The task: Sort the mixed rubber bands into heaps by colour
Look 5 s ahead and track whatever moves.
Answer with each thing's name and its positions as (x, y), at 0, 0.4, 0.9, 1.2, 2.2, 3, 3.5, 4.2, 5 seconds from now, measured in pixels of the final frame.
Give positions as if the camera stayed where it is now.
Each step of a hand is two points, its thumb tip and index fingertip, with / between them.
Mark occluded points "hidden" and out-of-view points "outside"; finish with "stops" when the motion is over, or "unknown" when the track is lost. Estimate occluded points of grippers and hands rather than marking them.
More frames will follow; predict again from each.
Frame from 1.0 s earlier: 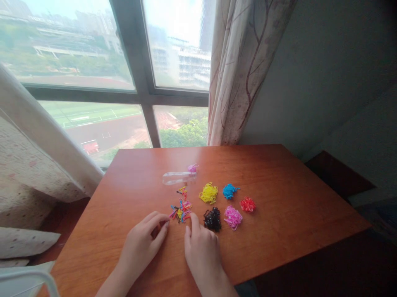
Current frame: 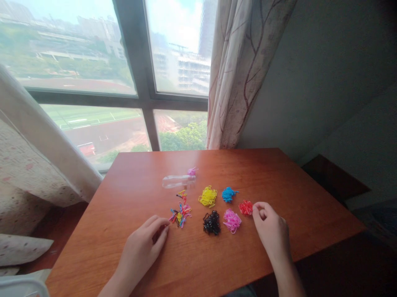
black rubber band: hidden hidden hidden hidden (177, 221) (177, 222) (174, 222) (177, 221) (209, 216)
red rubber band: hidden hidden hidden hidden (182, 227) (182, 227) (182, 227) (184, 230) (226, 241)
left hand: (167, 228)/(170, 229) (167, 228)/(170, 229) (166, 225)/(166, 222) (167, 223)/(168, 223) (171, 232)/(174, 233) (175, 227)/(177, 228) (173, 226)/(174, 227) (174, 226)/(175, 229) (204, 221)/(207, 222)
right hand: (256, 208)/(254, 210) (257, 207)/(254, 209) (210, 234)/(203, 237) (198, 249)/(192, 255) (190, 244)/(185, 233) (192, 244)/(185, 240) (192, 245)/(185, 240) (187, 236)/(181, 237) (229, 245)/(223, 242)

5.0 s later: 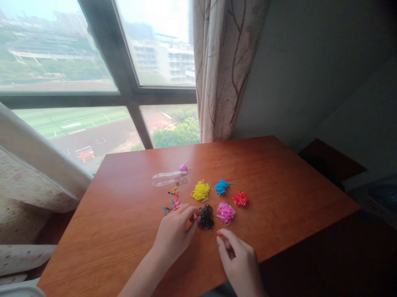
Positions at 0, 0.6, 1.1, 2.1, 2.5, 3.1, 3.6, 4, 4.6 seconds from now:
red rubber band: (219, 234) (247, 200) (245, 199) hidden hidden hidden hidden hidden hidden
pink rubber band: hidden (167, 217) (167, 217) (166, 218) (166, 219) (174, 229) (181, 228) (233, 210) (231, 212)
left hand: (195, 217)/(199, 217) (169, 232)/(173, 232) (169, 232)/(175, 230) (162, 222)/(163, 224) (162, 223)/(162, 226) (166, 233)/(171, 234) (167, 233)/(172, 234) (167, 231)/(171, 232) (167, 230)/(171, 230)
right hand: (221, 239)/(216, 235) (250, 203)/(248, 203) (249, 201)/(247, 200) (186, 252)/(182, 260) (187, 250)/(181, 254) (181, 232)/(177, 231) (189, 230)/(184, 236) (236, 211)/(236, 214) (233, 214)/(231, 215)

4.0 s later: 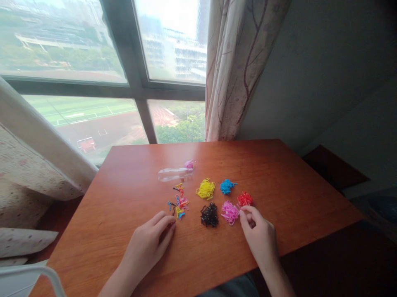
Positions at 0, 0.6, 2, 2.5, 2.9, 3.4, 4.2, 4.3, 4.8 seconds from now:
yellow rubber band: hidden hidden (175, 215) (197, 191) (200, 188) hidden hidden hidden hidden
blue rubber band: (181, 215) (181, 215) (181, 215) (183, 216) (185, 217) (186, 218) (231, 186) stops
left hand: (172, 226)/(175, 227) (172, 224)/(175, 225) (169, 217)/(170, 219) (192, 194)/(192, 198) (199, 187)/(201, 187) (167, 217)/(169, 220) stops
right hand: (242, 211)/(241, 213) (239, 214)/(236, 215) (195, 243)/(189, 245) (190, 244)/(182, 245) (192, 244)/(183, 245) (189, 225)/(187, 222) (237, 186)/(234, 188) (236, 186)/(233, 187) (237, 188)/(234, 191)

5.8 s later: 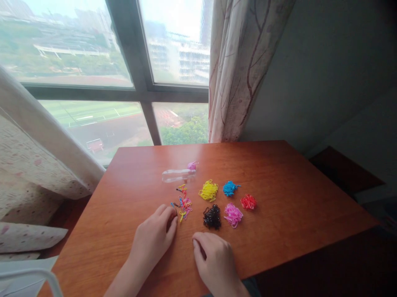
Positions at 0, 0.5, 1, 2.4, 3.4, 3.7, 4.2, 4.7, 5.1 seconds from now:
black rubber band: (177, 212) (179, 209) (211, 210) hidden hidden hidden hidden hidden hidden
blue rubber band: (172, 205) (172, 205) (172, 205) (173, 207) (232, 187) (233, 189) hidden hidden hidden
left hand: (174, 217)/(175, 220) (177, 214)/(178, 216) (204, 215)/(207, 217) (165, 211)/(167, 213) (167, 211)/(167, 215) (167, 212)/(168, 214) (174, 216)/(176, 220) stops
right hand: (200, 241)/(194, 247) (200, 242)/(194, 248) (202, 244)/(196, 250) (177, 213)/(177, 212) (237, 188)/(235, 192) (237, 190)/(235, 193) (201, 240)/(197, 248) (188, 225)/(184, 220) (190, 220)/(185, 224)

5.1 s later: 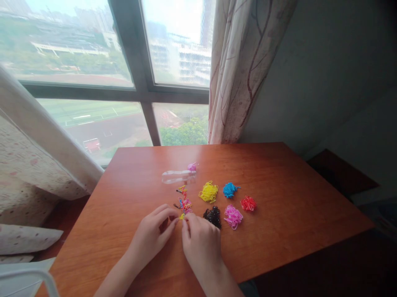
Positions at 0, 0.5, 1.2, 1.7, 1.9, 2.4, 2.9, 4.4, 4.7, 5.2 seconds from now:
yellow rubber band: (180, 218) (178, 218) (204, 188) hidden hidden hidden hidden hidden hidden hidden
yellow rubber band: (183, 216) (182, 219) (188, 234) (205, 214) (215, 197) (211, 190) hidden hidden hidden hidden
pink rubber band: hidden hidden hidden hidden hidden hidden hidden (186, 213) (189, 223) (241, 215)
left hand: (176, 218)/(178, 224) (178, 218)/(178, 224) (201, 189)/(203, 191) (189, 204)/(190, 205) (177, 219)/(179, 221) (175, 222)/(177, 225) (174, 221)/(176, 222) (174, 218)/(177, 220) stops
right hand: (189, 222)/(185, 226) (187, 223)/(183, 226) (195, 235)/(187, 240) (212, 215)/(205, 216) (220, 200)/(215, 199) (213, 194)/(211, 195) (203, 213)/(197, 215) (191, 222)/(186, 223) (195, 227)/(190, 232) (245, 217)/(244, 220)

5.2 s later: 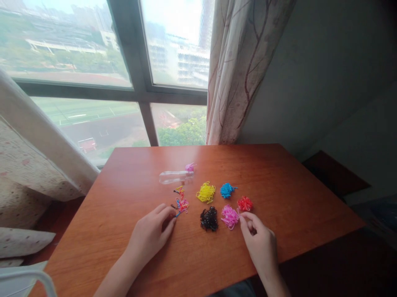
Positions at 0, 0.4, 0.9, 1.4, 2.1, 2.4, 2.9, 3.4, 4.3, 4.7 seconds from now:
black rubber band: (174, 206) (174, 206) (174, 206) (174, 206) (174, 208) (194, 219) (204, 213) hidden hidden hidden
pink rubber band: hidden hidden hidden hidden hidden hidden hidden hidden (205, 201) (235, 209)
left hand: (173, 218)/(176, 220) (173, 219)/(176, 220) (173, 219)/(176, 220) (172, 217)/(174, 219) (169, 210)/(170, 212) (187, 218)/(191, 220) (194, 214)/(198, 215) (166, 210)/(167, 213) stops
right hand: (242, 218)/(241, 220) (238, 217)/(237, 219) (239, 219)/(236, 218) (226, 226)/(221, 225) (203, 241)/(197, 241) (215, 239)/(209, 237) (216, 239)/(209, 238) (184, 232)/(182, 232) (208, 203)/(207, 206) (239, 212)/(238, 216)

